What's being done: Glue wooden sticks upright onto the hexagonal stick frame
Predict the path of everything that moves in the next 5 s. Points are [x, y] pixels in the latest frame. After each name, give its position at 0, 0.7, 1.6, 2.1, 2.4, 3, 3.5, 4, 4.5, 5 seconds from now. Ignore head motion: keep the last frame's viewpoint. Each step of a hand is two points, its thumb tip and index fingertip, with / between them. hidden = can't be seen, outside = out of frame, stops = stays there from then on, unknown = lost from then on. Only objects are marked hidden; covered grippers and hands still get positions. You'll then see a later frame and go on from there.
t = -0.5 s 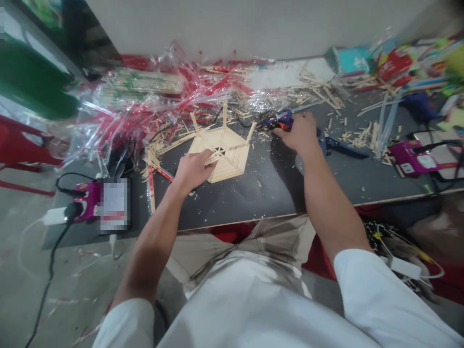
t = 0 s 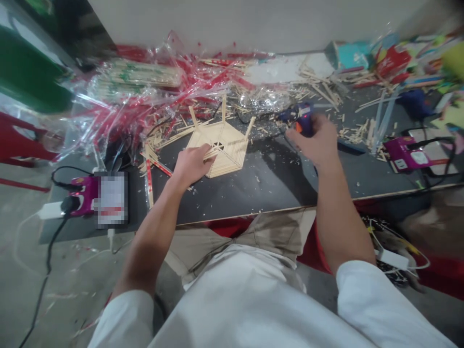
blue hot glue gun: [302, 117] [274, 145] [272, 146] [273, 145] [274, 145] [290, 136] [271, 144] stops
left hand: [212, 156]/[208, 156] [212, 155]/[207, 156] [213, 156]/[207, 156] [212, 156]/[206, 156] [212, 156]/[207, 157] [215, 150]/[212, 146] [216, 152]/[212, 152] stops
right hand: [286, 136]/[296, 130] [270, 156]/[272, 147] [270, 156]/[271, 146] [272, 155]/[274, 146] [273, 155]/[275, 145] [277, 151]/[290, 136] [270, 155]/[273, 144] [269, 154]/[272, 143] [263, 160]/[276, 143] [270, 157]/[272, 145]

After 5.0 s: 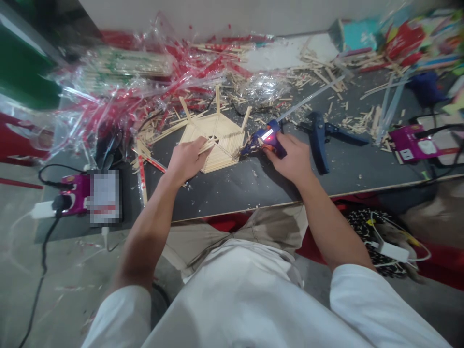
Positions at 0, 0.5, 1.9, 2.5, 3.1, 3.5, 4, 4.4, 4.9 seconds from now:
blue hot glue gun: [267, 137] [267, 137] [278, 131] [287, 129] stops
small bunch of wooden sticks: [207, 146] [206, 146] [199, 140] [204, 144] [195, 137] [197, 138] stops
short wooden stick: hidden hidden hidden [214, 145] [249, 128] [245, 136] [237, 146] stops
left hand: [209, 148]/[206, 149] [209, 148]/[206, 149] [210, 138]/[206, 143] [216, 146]/[215, 155] [208, 135]/[207, 144] stops
right hand: [267, 149]/[269, 137] [267, 149]/[269, 137] [268, 135]/[273, 128] [218, 150]/[218, 146] [255, 115]/[246, 123] [247, 130]/[242, 127] [235, 146]/[233, 145] [235, 151]/[235, 148] [237, 151]/[240, 148]

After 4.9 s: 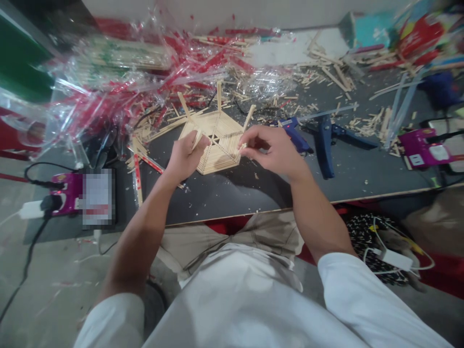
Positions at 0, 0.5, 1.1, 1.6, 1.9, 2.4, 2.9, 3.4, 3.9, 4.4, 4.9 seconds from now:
small bunch of wooden sticks: [197, 139] [197, 140] [198, 139] [197, 138] [197, 140] [198, 140] [198, 141] [198, 140] [198, 140] [199, 141] [195, 152]
left hand: [207, 137]/[206, 147] [206, 138]/[205, 148] [206, 139]/[205, 147] [206, 140]/[206, 147] [206, 140]/[205, 149] [207, 139]/[205, 148] [208, 140]/[205, 148] [206, 140]/[206, 148] [207, 140]/[205, 148] [207, 140]/[205, 149] [206, 172]/[203, 154]
right hand: [238, 153]/[241, 149] [237, 154]/[239, 152] [237, 154]/[238, 154] [237, 156]/[239, 155] [237, 155]/[237, 154] [237, 154]/[236, 154] [241, 152]/[238, 144] [249, 146]/[241, 151] [254, 143]/[243, 148] [256, 129]/[249, 118] [282, 113]/[284, 105]

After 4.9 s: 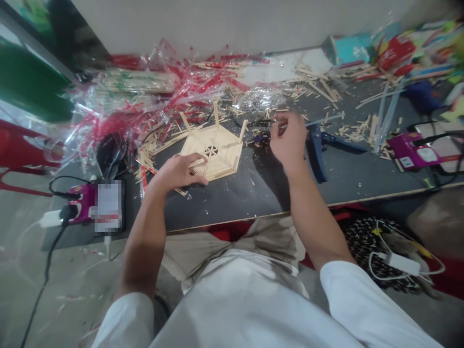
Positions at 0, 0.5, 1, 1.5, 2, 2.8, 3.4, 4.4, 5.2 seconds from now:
hexagonal wooden stick frame: [212, 151] [215, 148] [216, 146] [219, 140] stops
blue hot glue gun: [266, 138] [279, 138] [291, 132] [318, 121] [275, 147] [268, 149] [266, 149] [267, 148] [280, 142]
small bunch of wooden sticks: [196, 162] hidden hidden hidden hidden [200, 152] [202, 154] [203, 156] [202, 151]
short wooden stick: [236, 163] [243, 155] [245, 149] [251, 130] stops
left hand: [207, 180]/[204, 165] [211, 179]/[209, 162] [216, 176]/[209, 160] [228, 168]/[217, 155] [214, 155]/[209, 147] [207, 154]/[202, 148] [206, 156]/[204, 150] [209, 157]/[206, 155] [204, 154]/[201, 157]
right hand: [274, 126]/[275, 118] [262, 147]/[288, 133] [280, 145]/[295, 133] [287, 133]/[306, 125] [267, 160]/[273, 155] [267, 163]/[268, 157] [267, 162]/[267, 158] [270, 161]/[270, 156] [280, 157]/[285, 138]

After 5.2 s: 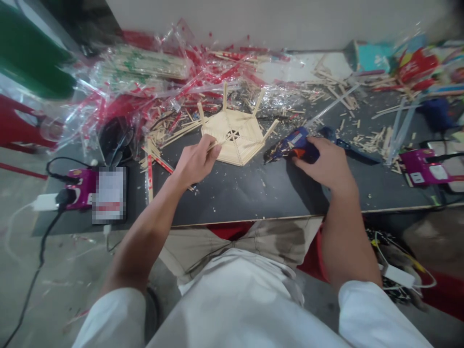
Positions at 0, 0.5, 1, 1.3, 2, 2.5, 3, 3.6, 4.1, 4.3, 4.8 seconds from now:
small bunch of wooden sticks: [216, 144] [226, 151] [232, 153] [221, 151] [223, 152] [228, 161] [219, 153] [219, 154] [220, 154] [219, 153] [222, 156]
short wooden stick: hidden [233, 150] [243, 149] [251, 139] [254, 140] [252, 152] [252, 143] [248, 148] stops
left hand: [219, 147]/[214, 150] [227, 155]/[225, 153] [231, 156]/[226, 159] [226, 154]/[225, 151] [237, 157]/[232, 159] [243, 166]/[227, 172] [224, 155]/[225, 148] [222, 156]/[225, 150] [223, 156]/[224, 150] [223, 156]/[225, 150] [225, 159]/[228, 152]
right hand: [293, 159]/[300, 139] [239, 158]/[235, 146] [240, 153]/[240, 151] [257, 138]/[255, 137] [272, 123]/[262, 133] [254, 148]/[253, 147] [249, 148]/[245, 139] [246, 154]/[241, 146] stops

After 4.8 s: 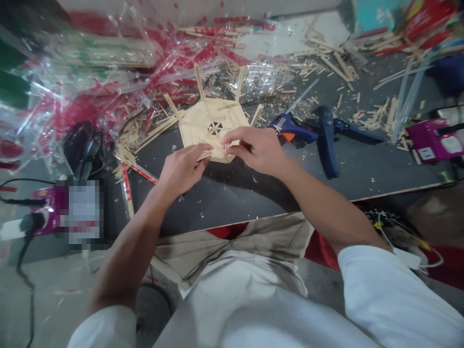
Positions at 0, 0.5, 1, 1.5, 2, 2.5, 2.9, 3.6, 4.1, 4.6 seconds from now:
small bunch of wooden sticks: [204, 155] [207, 157] [207, 157] [207, 158] [208, 159] [212, 163] [213, 165] [203, 159] [180, 145] [183, 142]
left hand: [207, 158]/[211, 150] [208, 160]/[215, 151] [209, 161]/[215, 151] [208, 161]/[214, 151] [208, 161]/[215, 154] [208, 165]/[221, 157] [208, 166]/[221, 159] [203, 162]/[209, 160] [186, 147]/[185, 150] [176, 149]/[190, 139]
right hand: [224, 150]/[219, 145] [223, 151]/[218, 146] [223, 152]/[220, 147] [223, 152]/[219, 147] [228, 149]/[218, 143] [227, 150]/[220, 147] [226, 151]/[220, 148] [246, 130]/[238, 114] [242, 184]/[240, 183] [227, 194]/[226, 181]

